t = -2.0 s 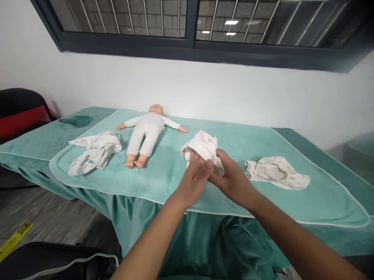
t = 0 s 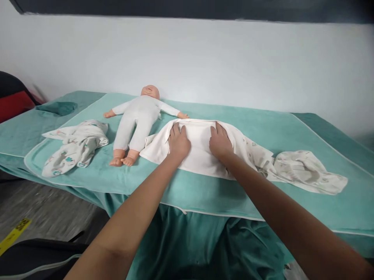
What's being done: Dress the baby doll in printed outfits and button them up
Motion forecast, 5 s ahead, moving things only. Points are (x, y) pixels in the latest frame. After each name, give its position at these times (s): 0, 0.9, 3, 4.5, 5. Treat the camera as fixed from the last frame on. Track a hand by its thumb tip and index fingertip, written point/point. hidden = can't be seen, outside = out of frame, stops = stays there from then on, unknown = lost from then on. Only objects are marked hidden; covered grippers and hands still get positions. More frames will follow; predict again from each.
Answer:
baby doll with white cloth body: (142, 111) (142, 111) (142, 111) (124, 106) (153, 91)
white printed baby shirt: (200, 148) (202, 146) (200, 150) (213, 158) (213, 158)
left hand: (185, 141)/(185, 129) (174, 172)/(182, 164) (210, 175)/(212, 166) (121, 158)/(120, 152) (143, 164)/(143, 159)
right hand: (212, 138)/(211, 128) (220, 174)/(218, 162) (264, 141)/(267, 136) unknown

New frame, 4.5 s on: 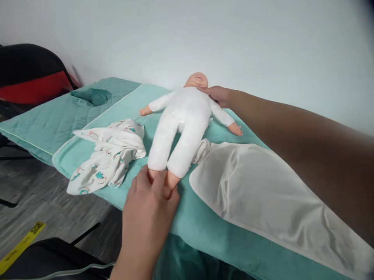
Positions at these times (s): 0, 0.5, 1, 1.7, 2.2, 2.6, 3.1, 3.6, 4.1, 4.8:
baby doll with white cloth body: (187, 110) (304, 103) (290, 141) (266, 133) (266, 133) (266, 133) (263, 131) (287, 138) (291, 161) (288, 163)
white printed baby shirt: (266, 194) (266, 194) (266, 194) (274, 190) (277, 179) (283, 171) (242, 168) (242, 168) (242, 168) (236, 157)
left hand: (170, 187)/(169, 177) (229, 236)/(228, 223) (271, 231)/(267, 217) (222, 148)/(216, 141) (220, 128)/(217, 129) (220, 122)/(217, 122) (248, 128)/(241, 135) (275, 132)/(270, 140) (278, 147)/(269, 159) (225, 127)/(223, 133)

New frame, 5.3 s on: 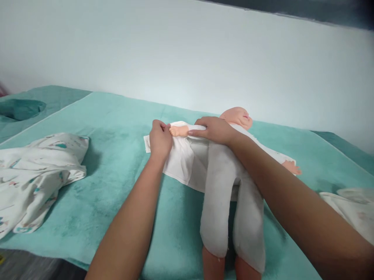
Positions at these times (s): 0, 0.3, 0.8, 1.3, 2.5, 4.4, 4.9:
baby doll with white cloth body: (233, 162) (229, 160) (232, 158) (230, 148) (217, 146) (244, 171) (244, 171)
white printed baby shirt: (190, 159) (190, 162) (192, 157) (207, 147) (243, 167) (251, 166) (251, 166)
left hand: (167, 128)/(166, 129) (189, 122)/(184, 126) (196, 135)/(194, 136) (214, 115)/(211, 119) (244, 129)/(248, 130) unknown
right hand: (188, 133)/(196, 135) (190, 138)/(198, 138) (248, 127)/(245, 127) (255, 140)/(251, 135) (255, 144)/(249, 145) unknown

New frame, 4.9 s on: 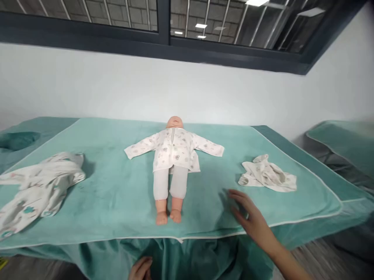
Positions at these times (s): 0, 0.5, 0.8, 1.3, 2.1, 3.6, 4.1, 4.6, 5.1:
white printed footed baby pants: (268, 174) (259, 175) (222, 181) (188, 206) (178, 218) (170, 222) (177, 194) (181, 182) (180, 176)
right hand: (235, 206)/(230, 197) (259, 168)/(253, 166) (214, 165)/(205, 158) (254, 140)/(235, 161) (185, 186)/(182, 192) (189, 202)/(187, 205) (199, 171)/(199, 172) (200, 153)/(199, 154) (199, 150)/(198, 148)

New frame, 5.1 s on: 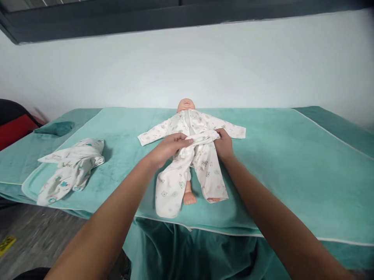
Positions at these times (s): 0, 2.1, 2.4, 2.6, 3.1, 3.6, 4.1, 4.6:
white printed footed baby pants: (190, 166) (197, 194) (189, 201) (188, 201) (181, 188) (174, 176) (172, 192) (176, 203)
right hand: (213, 138)/(211, 135) (190, 167)/(191, 164) (184, 172)/(187, 170) (180, 173)/(186, 173) (173, 168)/(177, 167) (174, 160)/(167, 152) (176, 177)/(177, 174) (175, 185)/(186, 179)

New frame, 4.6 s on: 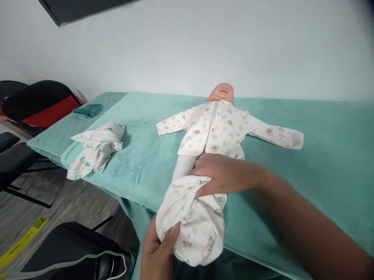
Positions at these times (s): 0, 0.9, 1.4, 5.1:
white printed footed baby pants: (192, 218) (187, 215) (177, 196) (189, 187)
left hand: (180, 220)/(172, 203) (175, 212)/(171, 200) (167, 159)/(166, 159) (155, 257)/(148, 241)
right hand: (194, 197)/(208, 189) (184, 186)/(197, 185) (182, 185)/(177, 168) (233, 165)/(234, 164)

